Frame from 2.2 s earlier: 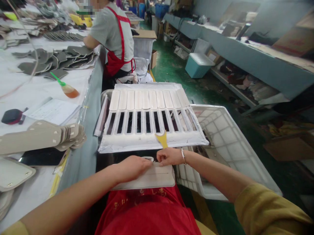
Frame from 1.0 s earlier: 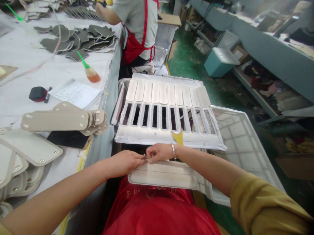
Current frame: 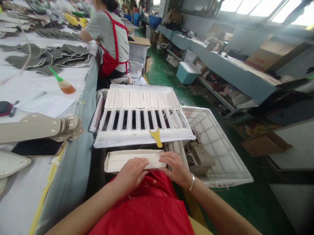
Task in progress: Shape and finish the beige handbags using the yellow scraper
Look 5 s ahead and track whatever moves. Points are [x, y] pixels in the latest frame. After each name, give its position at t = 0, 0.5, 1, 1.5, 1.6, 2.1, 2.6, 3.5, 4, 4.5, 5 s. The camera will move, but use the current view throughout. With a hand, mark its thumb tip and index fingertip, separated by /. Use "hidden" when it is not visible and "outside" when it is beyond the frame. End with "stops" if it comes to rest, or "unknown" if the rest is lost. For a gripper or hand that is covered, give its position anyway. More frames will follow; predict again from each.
left hand: [145, 171]/[149, 164] [147, 171]/[150, 171] [147, 170]/[150, 170] [148, 167]/[147, 167] [148, 166]/[146, 167] [146, 165]/[145, 165] [138, 163]/[137, 167] [122, 162]/[122, 163] [110, 163]/[110, 166] [108, 163]/[107, 166] [108, 165]/[112, 151]
right hand: [160, 166]/[159, 162] [163, 169]/[159, 170] [161, 168]/[159, 169] [158, 166]/[158, 178] [157, 166]/[154, 176] [151, 163]/[147, 169] [146, 162]/[143, 169] [134, 161]/[131, 170] [126, 161]/[123, 171] [117, 162]/[112, 173] [113, 167]/[114, 176]

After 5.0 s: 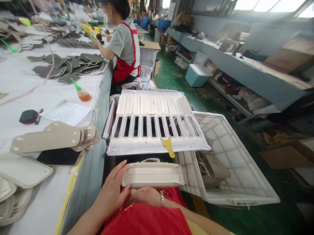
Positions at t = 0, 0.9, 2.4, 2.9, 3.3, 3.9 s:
beige handbag: [153, 175] [151, 176] hidden [164, 181] stops
yellow scraper: [168, 146] [173, 141] [182, 169] stops
left hand: [126, 182]/[129, 167] [177, 189]/[175, 166] unknown
right hand: [133, 188]/[132, 197] [174, 147]/[176, 149] [179, 157]/[182, 162] [178, 157]/[181, 163] stops

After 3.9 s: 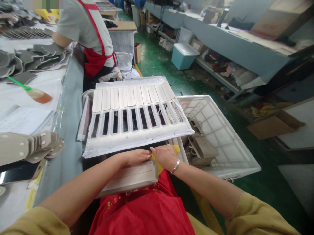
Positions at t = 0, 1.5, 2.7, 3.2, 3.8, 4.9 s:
beige handbag: [129, 178] [121, 179] [120, 177] [117, 178] [118, 176] [120, 178]
yellow scraper: [162, 159] [163, 164] [168, 178] [162, 178] [174, 158] [121, 155]
left hand: [153, 159]/[152, 162] [162, 184]/[150, 156] [150, 177]/[154, 154] [144, 180]/[153, 155] [150, 185]/[149, 158] [68, 174]/[89, 164]
right hand: [151, 148]/[157, 155] [149, 158]/[154, 158] [162, 180]/[162, 175] [153, 172]/[156, 174] [165, 161]/[166, 153] [112, 158]/[114, 154]

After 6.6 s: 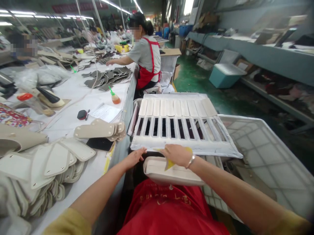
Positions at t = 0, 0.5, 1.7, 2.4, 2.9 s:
yellow scraper: [174, 157] [156, 204] [146, 188] [147, 183] hidden
left hand: [146, 151]/[150, 151] [138, 158]/[150, 157] [148, 155]/[154, 156] [161, 159]/[159, 155] [160, 154]/[159, 152]
right hand: [160, 153]/[165, 155] [152, 196]/[153, 200] [150, 177]/[149, 182] [149, 180]/[144, 182] unknown

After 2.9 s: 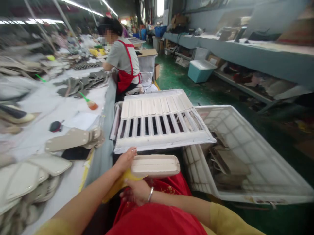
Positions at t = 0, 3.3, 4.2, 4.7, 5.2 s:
beige handbag: [153, 166] [133, 167] [147, 168] [152, 169] [152, 169]
beige oval base panel with studs: [52, 163] [46, 166] [114, 167] [150, 167] [146, 169]
left hand: [134, 151]/[136, 149] [49, 180]/[53, 171] unknown

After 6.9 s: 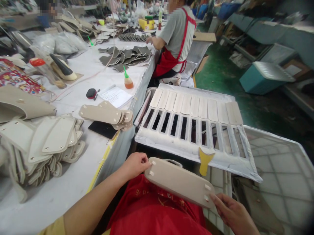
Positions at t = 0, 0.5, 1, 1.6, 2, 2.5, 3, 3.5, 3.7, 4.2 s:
beige oval base panel with studs: [180, 183] [176, 183] [179, 183] [181, 184] [181, 185] [188, 186] [183, 184] [177, 183] [177, 181] [181, 183]
left hand: [152, 163]/[148, 166] [201, 211]/[210, 184] [210, 210]/[218, 192] [209, 209]/[217, 189] [209, 210]/[218, 190] [169, 167]/[163, 162] [161, 166]/[153, 174] [158, 171]/[151, 174] [158, 170]/[151, 173] [156, 165]/[150, 173]
right hand: [211, 195]/[217, 209] [217, 198]/[221, 210] [220, 202]/[223, 212] [220, 202]/[225, 213] [217, 202]/[221, 210] [215, 196]/[222, 210] [213, 194]/[220, 210] [214, 196]/[219, 209] [214, 196]/[219, 209] [210, 193]/[217, 208]

